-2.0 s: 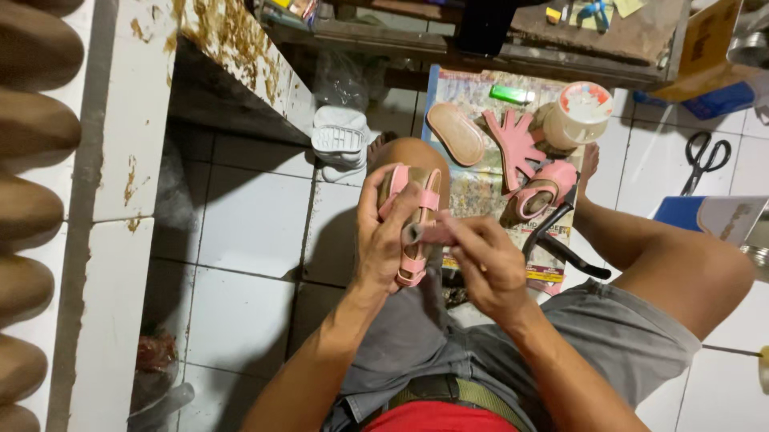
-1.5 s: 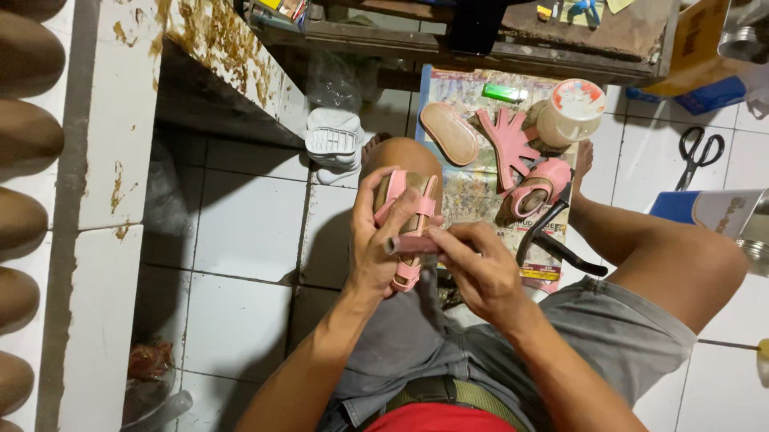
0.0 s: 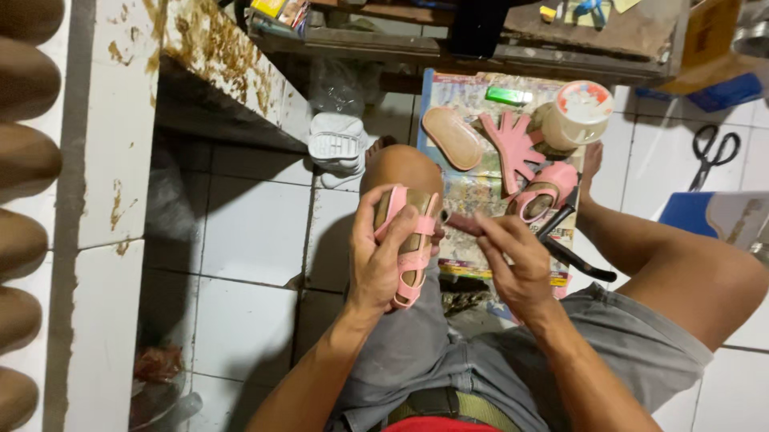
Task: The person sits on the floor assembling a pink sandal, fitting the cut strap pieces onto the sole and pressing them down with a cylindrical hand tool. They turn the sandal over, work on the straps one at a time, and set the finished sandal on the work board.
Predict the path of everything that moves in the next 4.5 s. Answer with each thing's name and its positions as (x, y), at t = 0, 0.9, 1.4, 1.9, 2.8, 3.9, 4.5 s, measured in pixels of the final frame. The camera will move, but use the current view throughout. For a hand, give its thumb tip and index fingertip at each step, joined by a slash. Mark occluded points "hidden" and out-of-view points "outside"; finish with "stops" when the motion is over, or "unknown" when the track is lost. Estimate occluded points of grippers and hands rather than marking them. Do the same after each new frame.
pink sandal on a shoe last: (408, 244) (456, 281) (383, 254) (474, 234) (464, 241) (524, 249) (527, 332)
brown cylindrical hand tool: (465, 223) (559, 254) (483, 221) (505, 227) stops
round white and orange jar lid: (585, 101) (585, 101) (585, 101) (589, 98) (594, 71) stops
left hand: (410, 213)/(402, 193) (404, 228)/(437, 212) (375, 253)/(379, 200) (476, 230)/(475, 200) (463, 230)/(464, 207) (538, 280)/(561, 266) (523, 368)/(561, 366)
right hand: (476, 235)/(470, 209) (495, 299)/(494, 268) (472, 227)/(483, 203) (546, 135)/(616, 73) (594, 107)/(614, 83) (614, 230)/(583, 189) (652, 356)/(596, 267)

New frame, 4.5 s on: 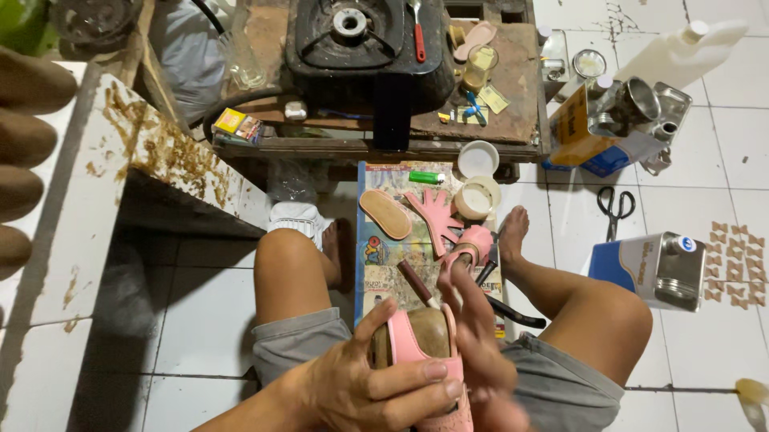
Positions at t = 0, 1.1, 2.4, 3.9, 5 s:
pink sandal on a shoe last: (425, 370) (418, 392) (412, 392) (418, 361) (423, 294)
left hand: (428, 404)/(450, 394) outside/(435, 415) outside (425, 388)/(428, 369) (429, 315)/(424, 297)
right hand: (513, 373)/(461, 305) outside/(446, 364) outside/(439, 376) outside/(449, 389) (513, 265)/(494, 265)

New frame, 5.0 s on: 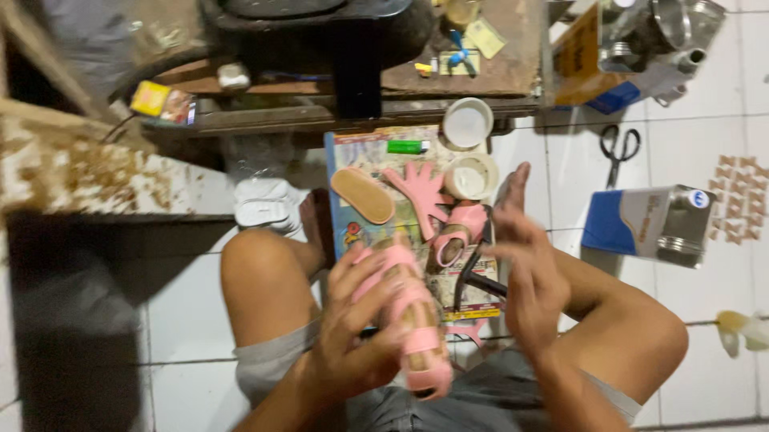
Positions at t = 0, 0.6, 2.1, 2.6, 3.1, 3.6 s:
pink sandal on a shoe last: (406, 314) (424, 374) (438, 418) outside (416, 402) (391, 348)
left hand: (415, 335)/(407, 326) (433, 381)/(428, 388) outside/(444, 367) outside/(454, 384) (428, 418)/(432, 351) (380, 344)/(394, 298)
right hand: (511, 257)/(488, 255) outside/(458, 371) outside/(466, 380) outside/(466, 382) (503, 409)/(460, 355) (455, 190)/(469, 157)

